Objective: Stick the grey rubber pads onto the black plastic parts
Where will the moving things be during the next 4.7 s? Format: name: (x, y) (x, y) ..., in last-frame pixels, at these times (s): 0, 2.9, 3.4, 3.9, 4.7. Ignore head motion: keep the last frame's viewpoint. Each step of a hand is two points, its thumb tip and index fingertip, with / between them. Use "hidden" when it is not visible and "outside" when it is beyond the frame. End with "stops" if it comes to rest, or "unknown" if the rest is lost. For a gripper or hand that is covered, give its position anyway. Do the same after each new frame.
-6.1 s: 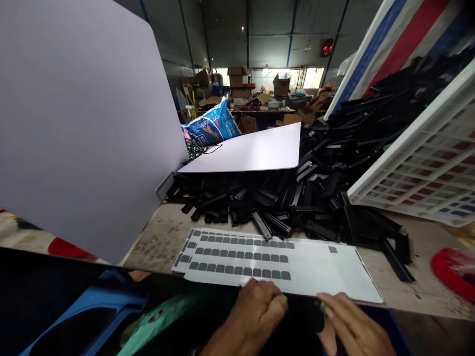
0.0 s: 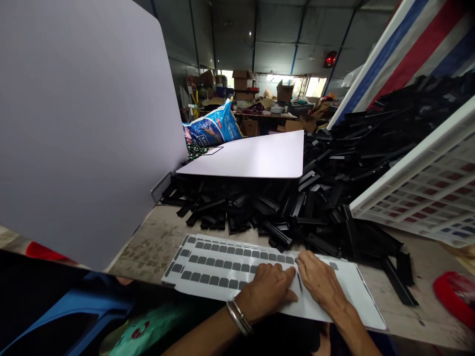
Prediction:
small metal blade tool: (298, 261) hidden hidden hidden (290, 277)
black plastic part: (278, 234) (288, 320) (288, 327) hidden hidden
left hand: (299, 302)/(293, 278) (303, 346)/(307, 334) outside/(304, 345) (218, 350)/outside (296, 340)/(291, 286)

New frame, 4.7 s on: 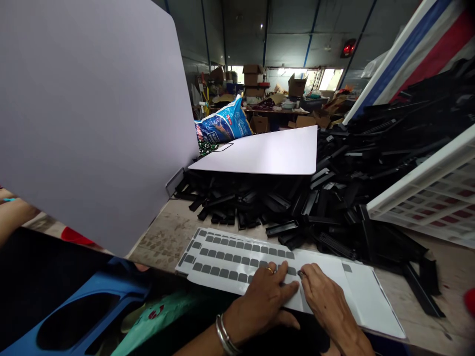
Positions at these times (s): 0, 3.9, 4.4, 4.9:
small metal blade tool: (300, 274) hidden hidden (288, 325)
left hand: (305, 336)/(301, 282) outside/(311, 343) outside/(305, 353) (257, 320)/(257, 336)

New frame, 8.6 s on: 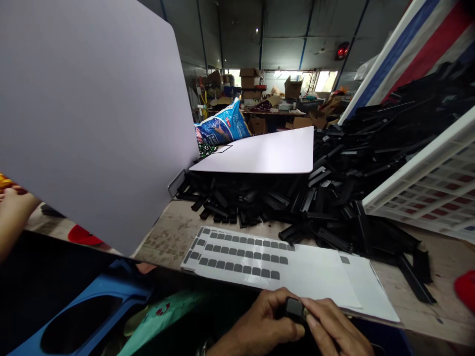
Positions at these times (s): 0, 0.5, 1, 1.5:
small metal blade tool: hidden hidden (298, 298) (291, 262)
black plastic part: (292, 310) (294, 318) (239, 272) (249, 260)
left hand: (303, 338)/(308, 322) (300, 349)/(303, 340) (279, 294)/(277, 313) (285, 283)/(287, 282)

